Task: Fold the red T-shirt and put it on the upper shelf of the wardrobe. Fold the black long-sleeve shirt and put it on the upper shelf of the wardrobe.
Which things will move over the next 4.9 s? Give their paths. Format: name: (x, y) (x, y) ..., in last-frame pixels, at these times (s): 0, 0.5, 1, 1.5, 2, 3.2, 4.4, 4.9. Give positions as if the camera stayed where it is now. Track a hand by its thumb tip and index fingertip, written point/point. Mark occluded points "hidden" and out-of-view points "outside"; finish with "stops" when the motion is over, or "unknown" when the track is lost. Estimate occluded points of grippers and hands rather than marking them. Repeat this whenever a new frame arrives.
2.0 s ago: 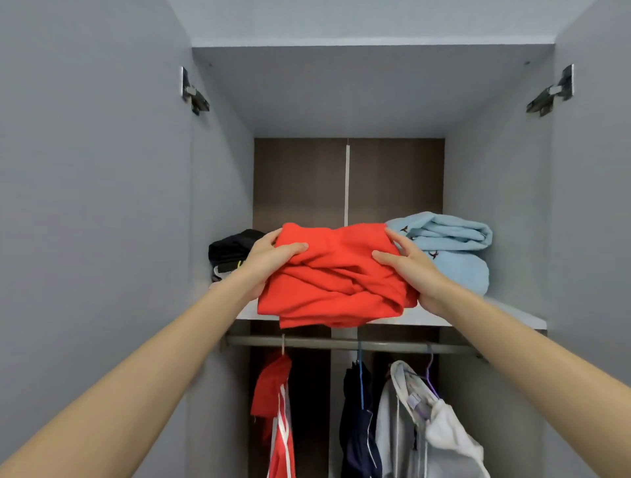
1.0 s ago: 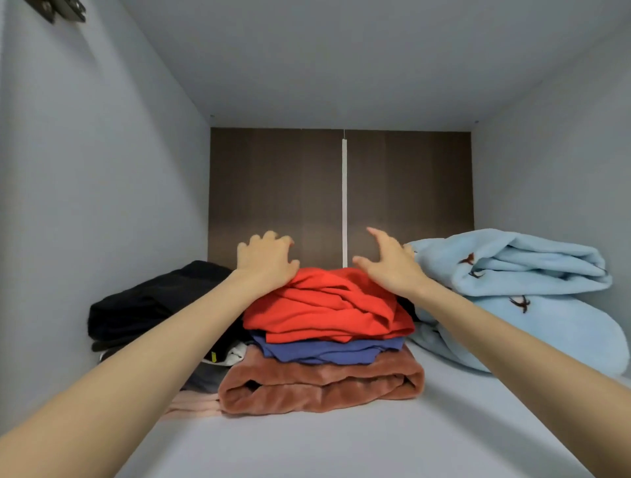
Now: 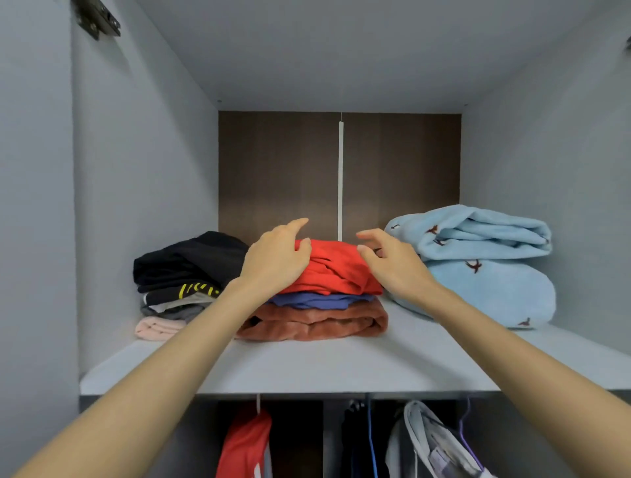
left hand: (306, 236)/(306, 212) (334, 339)/(335, 288) unknown
right hand: (360, 244)/(356, 233) (444, 363)/(429, 337) unknown

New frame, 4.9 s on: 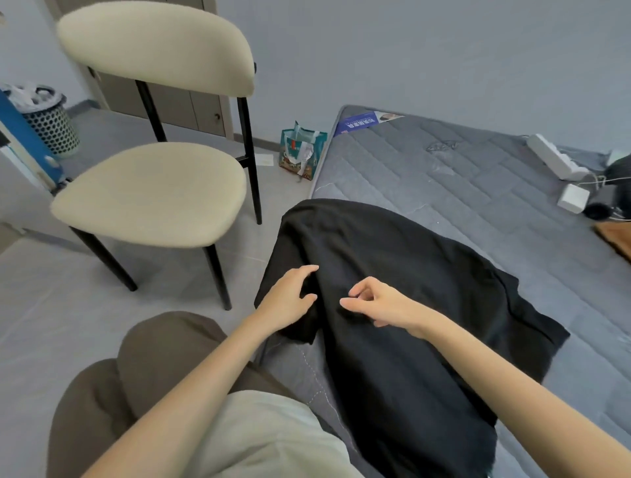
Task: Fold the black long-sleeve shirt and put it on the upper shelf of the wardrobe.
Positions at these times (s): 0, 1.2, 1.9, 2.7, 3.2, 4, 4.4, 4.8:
black long-sleeve shirt with teddy bear print: (409, 330) (431, 312) (406, 288) (297, 175) (8, 212) outside outside outside
left hand: (314, 294)/(316, 265) (297, 203)/(308, 196) (304, 136)/(316, 131) outside unknown
right hand: (339, 302)/(349, 297) (463, 224)/(444, 210) (307, 237)/(341, 190) outside outside unknown

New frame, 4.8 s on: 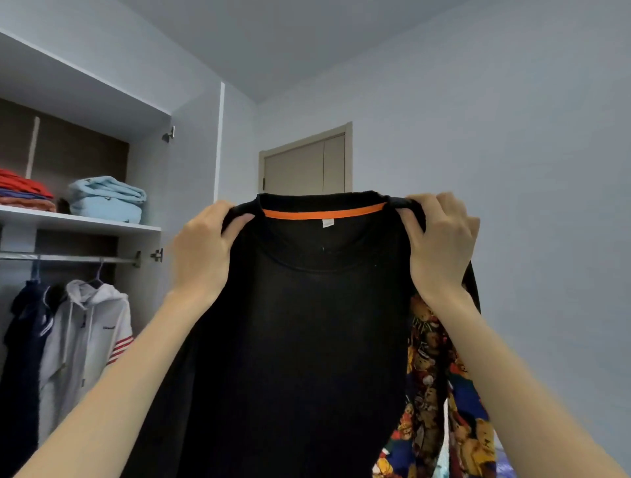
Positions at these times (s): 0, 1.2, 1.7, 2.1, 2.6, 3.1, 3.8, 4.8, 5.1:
black long-sleeve shirt with teddy bear print: (315, 345) outside outside outside outside outside outside outside outside
left hand: (247, 210)/(233, 218) (502, 466)/(497, 468) (536, 462)/(532, 448) outside outside outside outside outside outside
right hand: (408, 202)/(411, 200) outside outside outside outside outside outside outside outside

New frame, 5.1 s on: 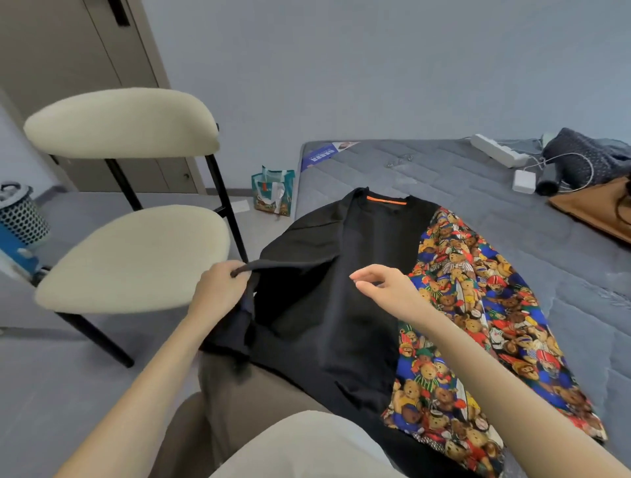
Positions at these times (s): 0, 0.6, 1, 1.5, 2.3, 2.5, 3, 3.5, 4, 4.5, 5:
black long-sleeve shirt with teddy bear print: (375, 320) (384, 311) (374, 300) (367, 277) (367, 273) (372, 275) (380, 266) (384, 297) (395, 275) (381, 284) (379, 281)
left hand: (244, 269)/(255, 273) (353, 254)/(354, 250) (313, 266)/(289, 262) (303, 244)/(301, 248) (327, 254)/(302, 246) (340, 253)/(320, 243) (357, 246)/(353, 237) (417, 257)/(420, 244) (404, 242)/(406, 228) (380, 248)/(381, 236) (422, 285)/(418, 289)
right hand: (358, 281)/(350, 276) (459, 274)/(447, 287) (382, 257)/(388, 257) (352, 226)/(357, 229) (392, 250)/(407, 246) (407, 262)/(428, 256) (438, 201)/(440, 192) (503, 290)/(522, 284) (481, 201)/(472, 210) (436, 278)/(454, 267) (443, 250)/(451, 256)

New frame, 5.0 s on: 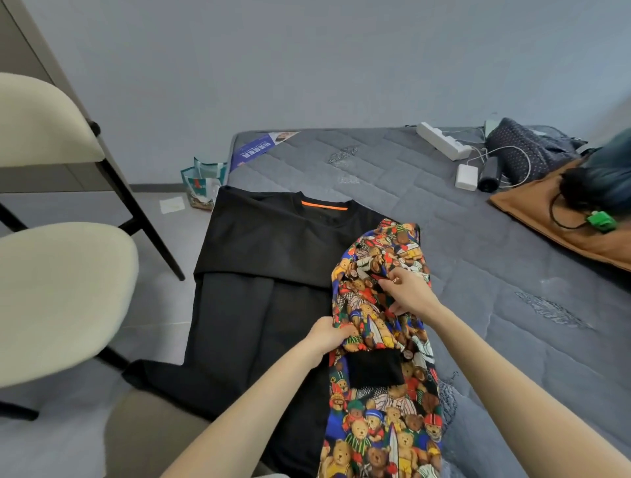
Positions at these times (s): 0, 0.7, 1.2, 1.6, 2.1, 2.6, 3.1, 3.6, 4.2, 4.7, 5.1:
black long-sleeve shirt with teddy bear print: (306, 325) (312, 303) (317, 301) (313, 290) (313, 278) (318, 281) (308, 280) (322, 208) (317, 291) (310, 308) (308, 314)
left hand: (355, 324)/(352, 327) (252, 187)/(253, 172) (277, 259)/(274, 237) (265, 238)/(261, 223) (285, 216)/(279, 185) (277, 228)/(276, 197) (254, 203)/(259, 194) (253, 111)/(263, 95) (224, 275)/(252, 255) (196, 306)/(227, 277) (183, 338)/(228, 307)
right hand: (379, 278)/(386, 286) (321, 260)/(319, 257) (342, 265)/(352, 245) (349, 243)/(348, 218) (339, 229)/(354, 200) (341, 239)/(365, 210) (363, 214)/(360, 209) (410, 114)/(405, 104) (380, 290)/(368, 267) (375, 328)/(366, 317) (386, 376)/(369, 368)

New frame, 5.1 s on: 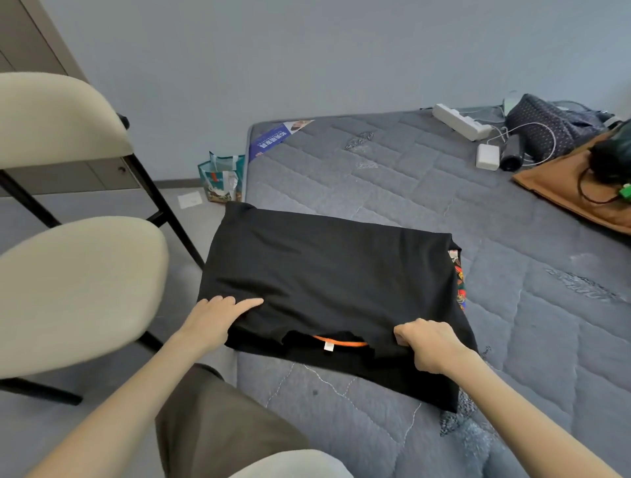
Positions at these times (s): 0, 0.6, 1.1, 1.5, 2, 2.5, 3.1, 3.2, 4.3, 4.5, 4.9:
black long-sleeve shirt with teddy bear print: (335, 296) (334, 297) (330, 301) (344, 301) (344, 301) (344, 301) (344, 300) (346, 299) (353, 292) (342, 278) (326, 220)
left hand: (221, 318)/(261, 289) (349, 292)/(353, 264) (335, 294)/(322, 268) (302, 290)/(294, 266) (293, 261)/(277, 234) (278, 230)/(264, 212) (260, 274)/(248, 254) (264, 280)/(251, 258) (298, 314)/(324, 280) (280, 286)/(308, 261) (236, 169)/(238, 142)
right hand: (420, 350)/(402, 343) (417, 276)/(443, 258) (452, 293)/(462, 272) (369, 289)/(372, 265) (326, 262)/(325, 237) (344, 234)/(351, 220) (320, 235)/(340, 231) (318, 234)/(338, 236) (352, 230)/(369, 231) (352, 216)/(360, 217) (409, 119)/(406, 145)

